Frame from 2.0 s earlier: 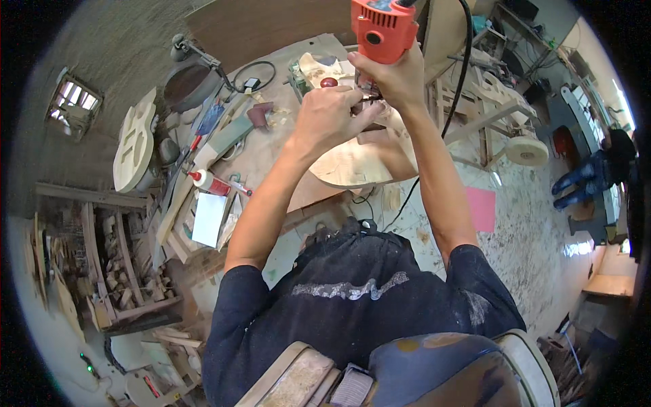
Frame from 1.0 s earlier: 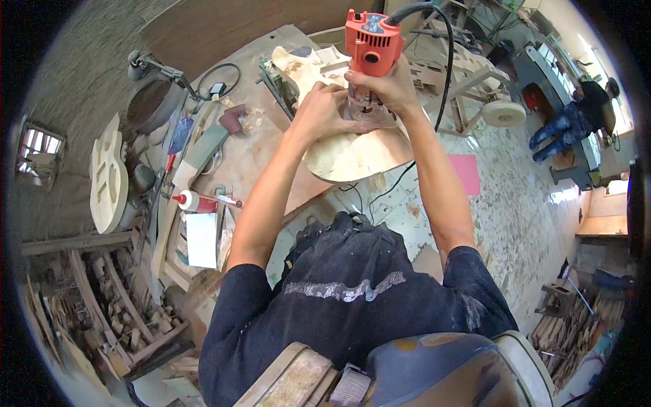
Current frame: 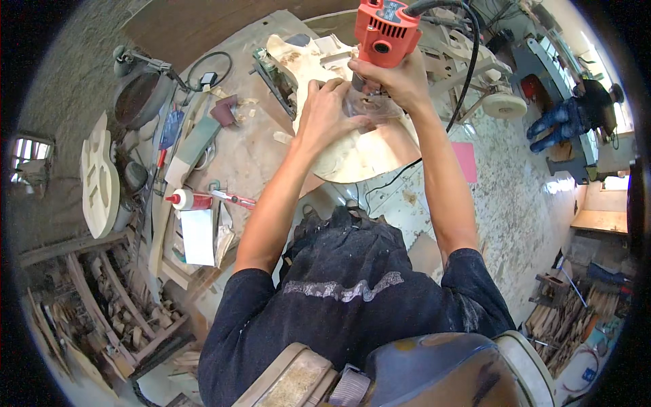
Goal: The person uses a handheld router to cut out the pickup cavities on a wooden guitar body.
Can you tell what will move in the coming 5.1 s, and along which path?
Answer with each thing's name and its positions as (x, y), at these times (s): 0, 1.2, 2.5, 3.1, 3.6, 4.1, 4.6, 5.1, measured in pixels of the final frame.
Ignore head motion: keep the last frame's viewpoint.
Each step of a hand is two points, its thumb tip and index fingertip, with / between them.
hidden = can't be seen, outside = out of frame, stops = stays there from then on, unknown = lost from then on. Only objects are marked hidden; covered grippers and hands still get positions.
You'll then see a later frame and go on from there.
orange handheld router with clear base and red knob: (381, 56) (376, 51) (397, 55) (405, 55) (401, 56) (408, 59) (408, 57) (403, 50)
left hand: (365, 122)/(349, 89) (396, 115)/(352, 63) (351, 119)/(343, 81) (353, 111)/(349, 74) (401, 3)/(405, 0) (362, 73)/(354, 45) (352, 106)/(348, 82) (349, 101)/(347, 81)
right hand: (353, 63)/(365, 49) (348, 63)/(370, 37) (368, 61)/(383, 50) (377, 67)/(383, 54) (376, 66)/(381, 53) (379, 68)/(385, 55) (379, 66)/(384, 52) (376, 61)/(380, 49)

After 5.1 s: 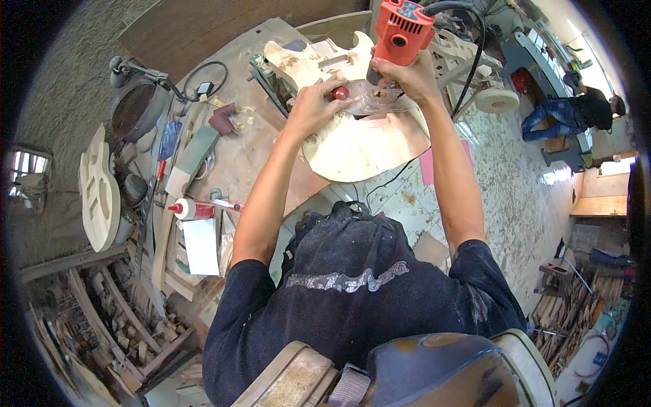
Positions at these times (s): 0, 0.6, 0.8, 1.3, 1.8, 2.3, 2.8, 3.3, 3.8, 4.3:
orange handheld router with clear base and red knob: (398, 51) (389, 51) (387, 52) (377, 53) (365, 54) (354, 58) (349, 59) (357, 65) (360, 70) (364, 74)
left hand: (348, 104)/(344, 84) (344, 104)/(338, 83) (340, 105)/(335, 85) (331, 108)/(328, 90) (321, 111)/(317, 94) (311, 114)/(310, 98) (305, 119)/(305, 101) (308, 124)/(308, 107) (313, 128)/(312, 112) (314, 134)/(312, 115)
right hand: (373, 62)/(377, 50) (364, 64)/(370, 51) (361, 65)/(367, 51) (353, 66)/(358, 53) (339, 69)/(347, 56) (328, 78)/(339, 52) (325, 77)/(334, 59) (329, 83)/(337, 64) (332, 86)/(339, 68) (333, 97)/(342, 71)

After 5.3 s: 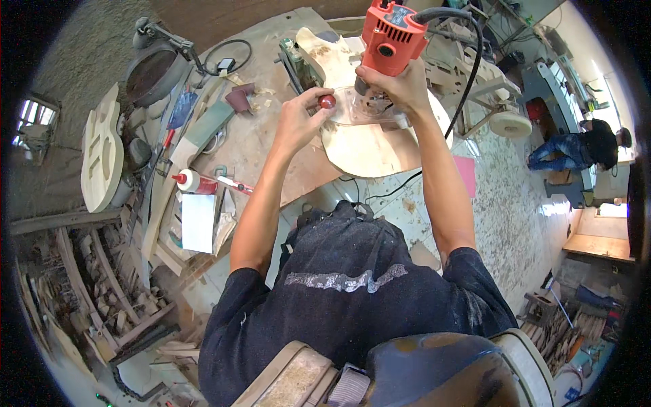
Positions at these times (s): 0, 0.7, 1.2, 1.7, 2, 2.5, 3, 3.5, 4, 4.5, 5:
orange handheld router with clear base and red knob: (387, 59) (386, 59) (390, 69) (399, 76) (503, 80) (529, 119) (531, 113) (493, 70) (436, 76) (446, 75) (437, 67)
left hand: (328, 111)/(329, 93) (329, 110)/(328, 93) (330, 118)/(329, 101) (329, 129)/(331, 108) (297, 112)/(299, 101) (341, 109)/(348, 101) (323, 85)/(332, 81) (324, 88)/(327, 73) (368, 114)/(365, 89) (376, 112)/(374, 89) (374, 108)/(368, 84)
right hand: (359, 70)/(367, 59) (360, 68)/(368, 59) (360, 79)/(369, 64) (374, 87)/(386, 66) (475, 72)/(492, 54) (526, 110)/(532, 99) (521, 98)/(545, 88) (468, 61)/(480, 53) (405, 72)/(417, 66) (415, 71)/(424, 65) (407, 64)/(419, 58)

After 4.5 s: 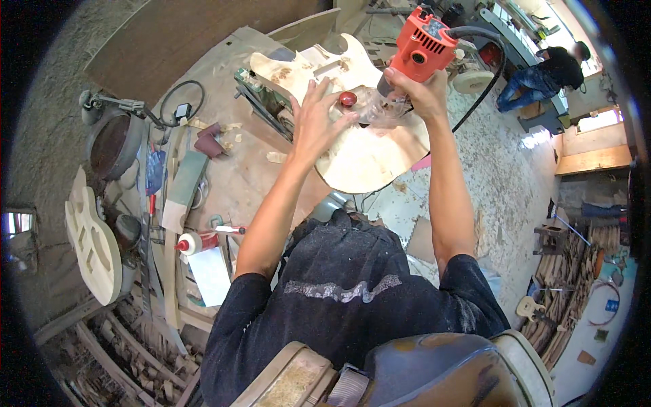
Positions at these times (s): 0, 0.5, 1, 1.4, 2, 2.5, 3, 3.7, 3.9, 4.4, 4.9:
orange handheld router with clear base and red knob: (416, 65) (405, 59) (408, 62) (413, 66) (404, 58) (400, 59) (408, 63) (408, 61) (405, 58) (397, 59) (404, 59)
right hand: (388, 71)/(393, 61) (377, 66)/(385, 55) (381, 69)/(390, 57) (386, 75)/(391, 62) (378, 66)/(383, 57) (376, 67)/(382, 55) (382, 72)/(387, 59) (381, 71)/(386, 59) (379, 67)/(386, 55) (373, 68)/(380, 53) (379, 68)/(384, 56)

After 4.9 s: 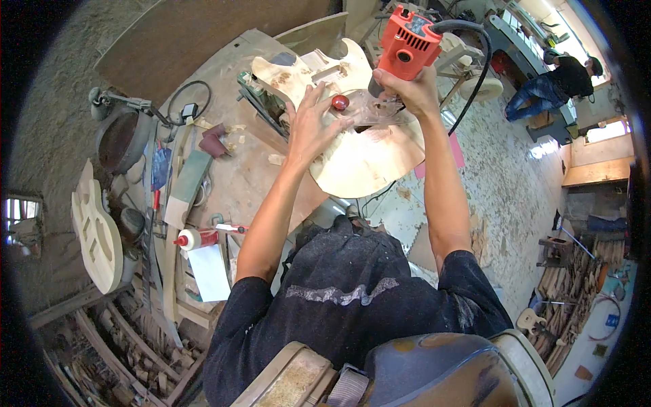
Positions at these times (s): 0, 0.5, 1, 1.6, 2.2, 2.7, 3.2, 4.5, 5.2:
orange handheld router with clear base and red knob: (402, 64) (410, 72) (415, 77) (406, 66) (393, 63) (384, 67) (371, 71) (500, 78) (542, 120)
left hand: (351, 126)/(339, 101) (354, 131)/(341, 103) (357, 135)/(346, 107) (352, 127)/(339, 100) (344, 121)/(332, 99) (328, 121)/(320, 105) (315, 123)/(308, 109) (326, 136)/(320, 124) (387, 134)/(372, 118)
right hand: (375, 73)/(381, 61) (381, 80)/(387, 65) (384, 84)/(395, 72) (377, 75)/(386, 65) (369, 73)/(376, 61) (356, 77)/(367, 65) (342, 85)/(357, 64) (471, 70)/(496, 58) (538, 108)/(557, 106)

